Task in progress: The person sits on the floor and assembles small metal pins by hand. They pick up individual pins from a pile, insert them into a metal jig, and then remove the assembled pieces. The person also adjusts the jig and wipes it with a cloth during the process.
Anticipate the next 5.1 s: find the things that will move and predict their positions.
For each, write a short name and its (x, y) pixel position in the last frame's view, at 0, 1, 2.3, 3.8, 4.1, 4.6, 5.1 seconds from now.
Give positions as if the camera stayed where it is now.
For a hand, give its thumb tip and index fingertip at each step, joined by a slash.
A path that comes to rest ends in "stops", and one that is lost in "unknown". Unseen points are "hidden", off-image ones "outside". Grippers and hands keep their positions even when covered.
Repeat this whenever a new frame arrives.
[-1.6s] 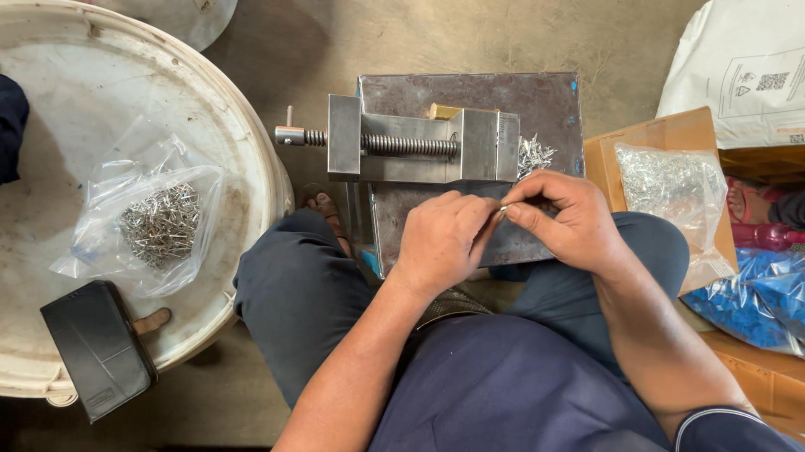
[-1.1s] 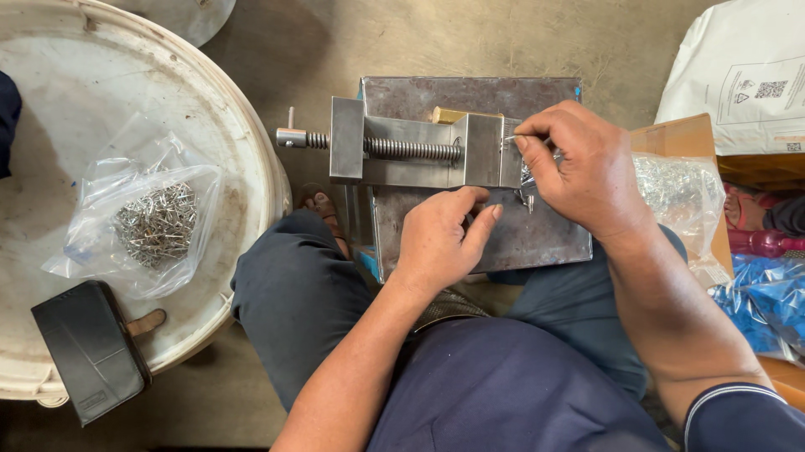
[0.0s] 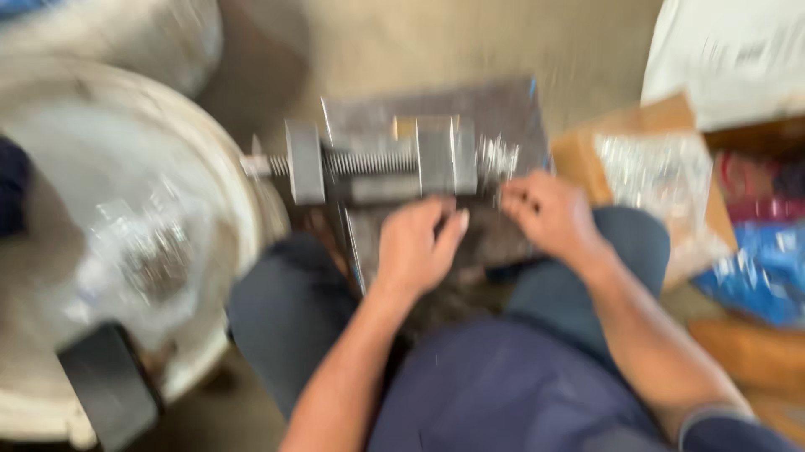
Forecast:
small metal pin: hidden (482, 224) (476, 150) hidden hidden hidden hidden
left hand: (461, 220)/(450, 212) (480, 239)/(475, 215) (475, 218)/(465, 207) (465, 214)/(462, 203) (467, 213)/(463, 201) (482, 225)/(477, 220) (480, 225)/(468, 222)
right hand: (505, 205)/(507, 193) (490, 227)/(489, 228) (487, 150)/(490, 145) (484, 227)/(485, 217) (475, 227)/(476, 219) (495, 207)/(489, 207) (489, 217)/(490, 210)

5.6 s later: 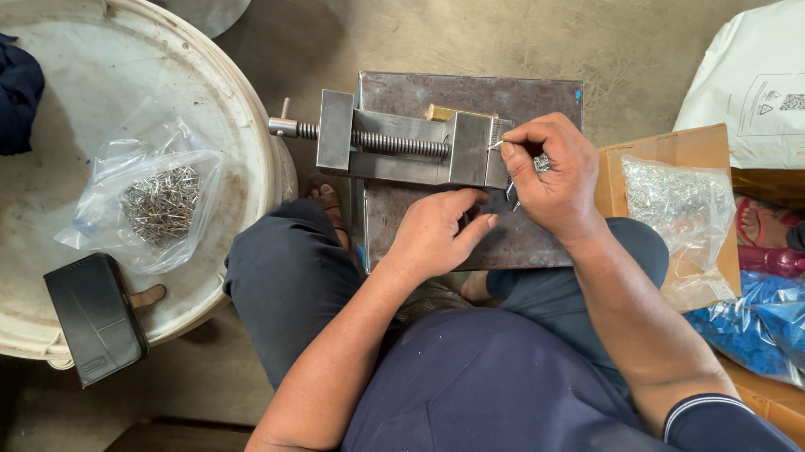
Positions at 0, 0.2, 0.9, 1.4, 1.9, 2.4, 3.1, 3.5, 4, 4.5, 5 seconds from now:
small metal pin: hidden hidden hidden hidden hidden (521, 207) (508, 221) (499, 215) (500, 161) (494, 168) hidden
left hand: (492, 223)/(484, 201) (493, 225)/(484, 203) (493, 221)/(487, 199) (489, 218)/(483, 198) (488, 218)/(484, 196) (495, 219)/(488, 199) (505, 227)/(491, 215) (496, 224)/(493, 218) (498, 218)/(491, 198) stops
right hand: (506, 141)/(513, 138) (505, 141)/(511, 137) (542, 167)/(548, 159) (518, 203)/(524, 192) (533, 200)/(533, 189) (527, 206)/(532, 201) (515, 214)/(520, 210) (505, 211)/(504, 204) (510, 164)/(514, 157) (501, 171)/(500, 164) (528, 206)/(530, 196)

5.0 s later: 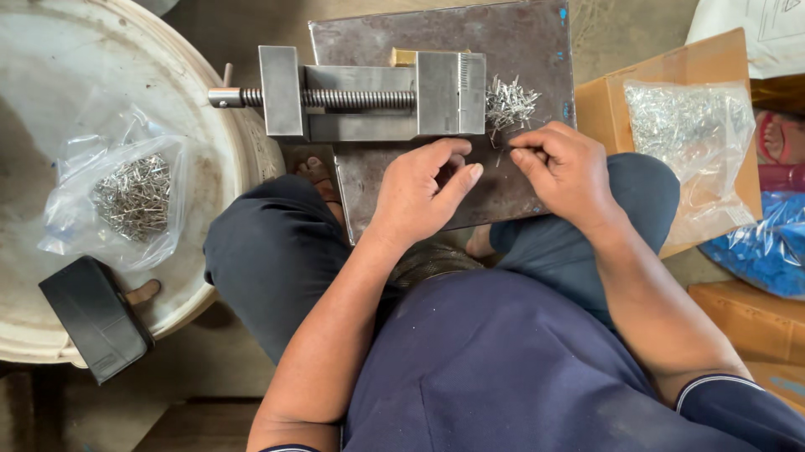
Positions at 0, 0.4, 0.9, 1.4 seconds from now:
left hand: (475, 171)/(467, 148) (480, 173)/(469, 150) (486, 176)/(484, 167) (489, 181)/(480, 176)
right hand: (515, 151)/(517, 140) (506, 153)/(513, 149) (495, 158)/(500, 155) (501, 165)/(499, 157)

